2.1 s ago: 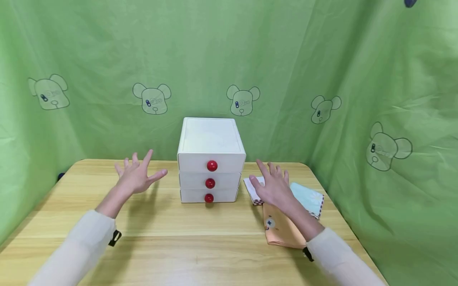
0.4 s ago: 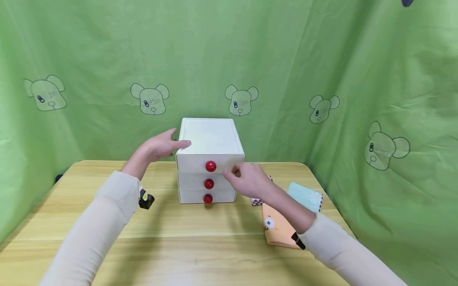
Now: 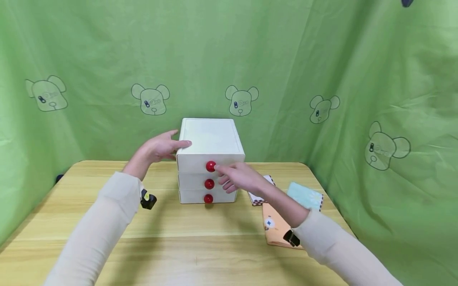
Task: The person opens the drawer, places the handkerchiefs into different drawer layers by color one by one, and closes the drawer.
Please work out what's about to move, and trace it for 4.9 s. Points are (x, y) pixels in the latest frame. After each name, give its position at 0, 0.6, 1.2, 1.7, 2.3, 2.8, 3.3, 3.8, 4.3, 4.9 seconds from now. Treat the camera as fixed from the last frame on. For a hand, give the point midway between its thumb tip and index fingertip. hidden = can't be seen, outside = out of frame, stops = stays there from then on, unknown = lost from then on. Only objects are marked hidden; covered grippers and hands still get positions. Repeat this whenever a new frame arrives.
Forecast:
white drawer with red knob: (210, 164) (210, 164) (210, 164) (210, 164) (210, 168) (211, 179) (211, 189) (211, 200) (212, 207) (213, 208)
right hand: (227, 171) (222, 166) (222, 164) (221, 164) (221, 169) (221, 180) (221, 192) (222, 203) (223, 211) (224, 212)

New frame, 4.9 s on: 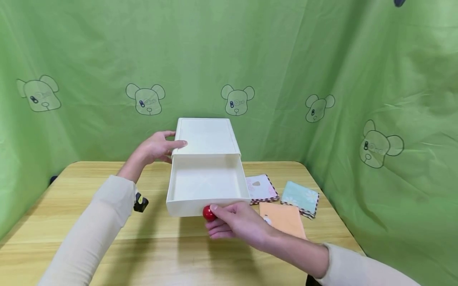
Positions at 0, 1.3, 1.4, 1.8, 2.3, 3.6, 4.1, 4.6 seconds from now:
right hand: (220, 212) (273, 165) (277, 164) (291, 171) (300, 187) (302, 207) stops

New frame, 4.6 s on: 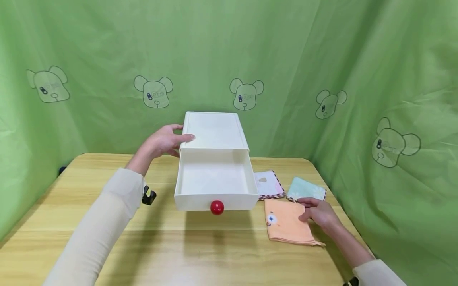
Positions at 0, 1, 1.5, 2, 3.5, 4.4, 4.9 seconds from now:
orange bear handkerchief: (288, 222) (288, 222) (288, 221) (290, 219) (286, 190) (283, 153) (276, 141)
right hand: (309, 208) (312, 208) (313, 207) (312, 207) (308, 172) (306, 135) (299, 122)

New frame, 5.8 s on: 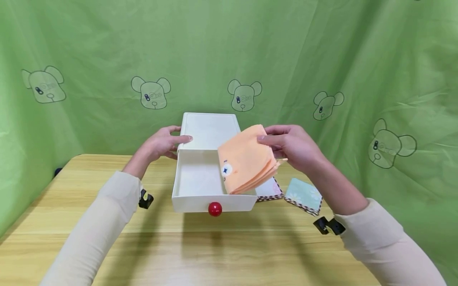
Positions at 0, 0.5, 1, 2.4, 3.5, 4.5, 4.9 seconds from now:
orange bear handkerchief: (247, 160) (240, 164) (229, 168) (209, 174) stops
right hand: (268, 138) (260, 143) (250, 149) (233, 160) (238, 155) (224, 218) (224, 223)

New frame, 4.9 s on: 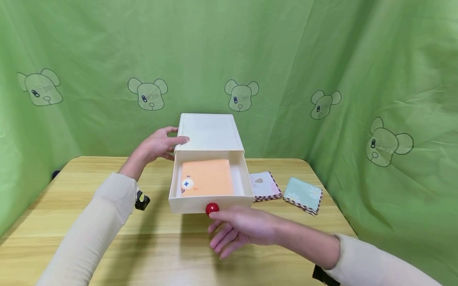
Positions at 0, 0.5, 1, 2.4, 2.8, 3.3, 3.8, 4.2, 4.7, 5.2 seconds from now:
white drawer with red knob: (212, 205) (212, 205) (212, 200) (210, 169) (210, 164) stops
right hand: (221, 224) (219, 216) (220, 210) (218, 173) (218, 168) (218, 165) (218, 164) (219, 165) (226, 177) (221, 180)

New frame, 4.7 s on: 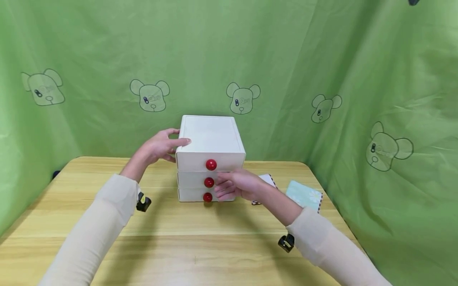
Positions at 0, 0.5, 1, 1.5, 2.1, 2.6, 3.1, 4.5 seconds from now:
white drawer with red knob: (209, 180) (209, 180) (210, 180) (210, 179) (209, 179) (210, 181) (211, 185) (211, 203)
right hand: (227, 179) (222, 182) (218, 181) (218, 182) (218, 181) (218, 184) (218, 188) (220, 208)

